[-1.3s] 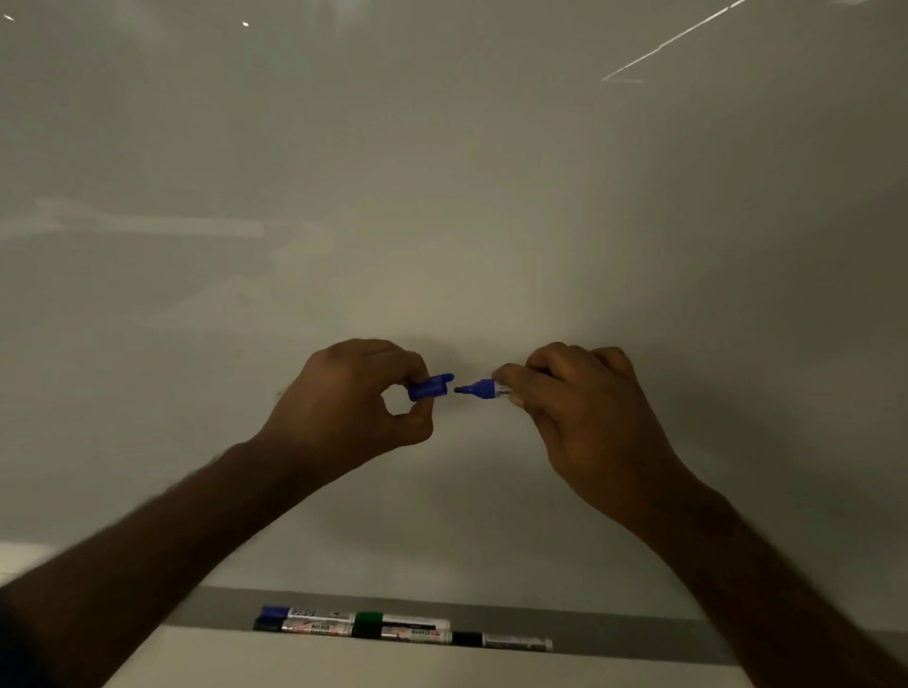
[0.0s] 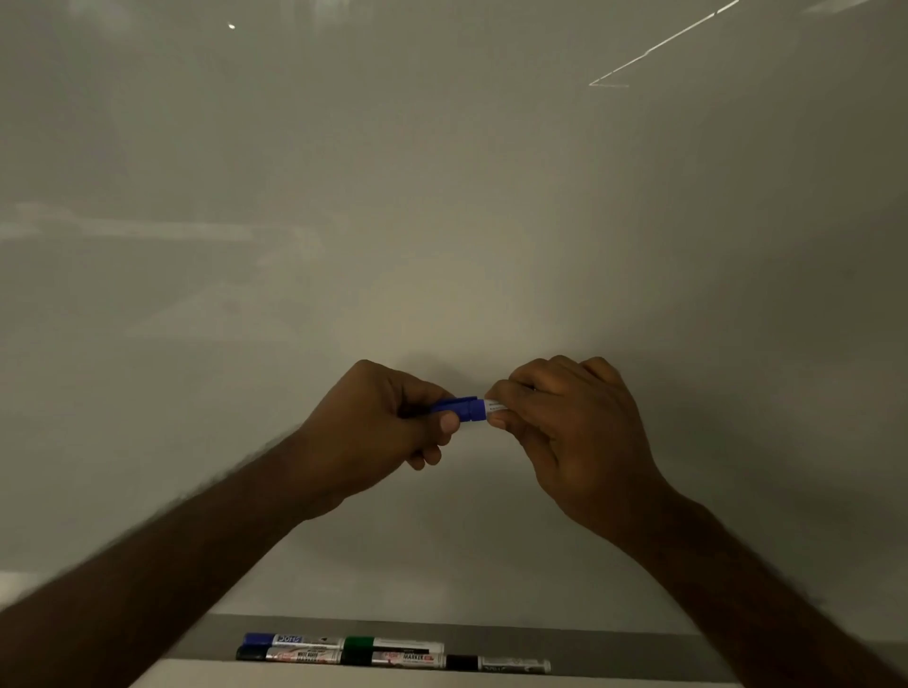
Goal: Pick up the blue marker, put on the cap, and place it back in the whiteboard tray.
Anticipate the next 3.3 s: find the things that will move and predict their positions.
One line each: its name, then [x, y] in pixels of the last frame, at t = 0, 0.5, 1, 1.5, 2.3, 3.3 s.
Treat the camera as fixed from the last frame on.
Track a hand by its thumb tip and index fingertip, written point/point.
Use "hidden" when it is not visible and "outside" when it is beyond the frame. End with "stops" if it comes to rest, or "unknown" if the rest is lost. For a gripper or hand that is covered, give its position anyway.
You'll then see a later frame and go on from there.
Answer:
blue marker: [499, 407] [511, 425] [517, 457] [508, 558] [493, 650] [481, 649]
blue marker cap: [455, 410] [477, 425] [484, 457] [482, 557] [470, 649] [457, 649]
left hand: [450, 418]/[461, 409] [471, 430]/[486, 421] [480, 462]/[491, 449] [472, 564]/[479, 547] [444, 650]/[467, 634] [401, 651]/[415, 615]
right hand: [501, 409]/[496, 401] [509, 425]/[504, 421] [517, 458]/[504, 444] [515, 562]/[502, 548] [509, 653]/[487, 640] [489, 644]/[478, 630]

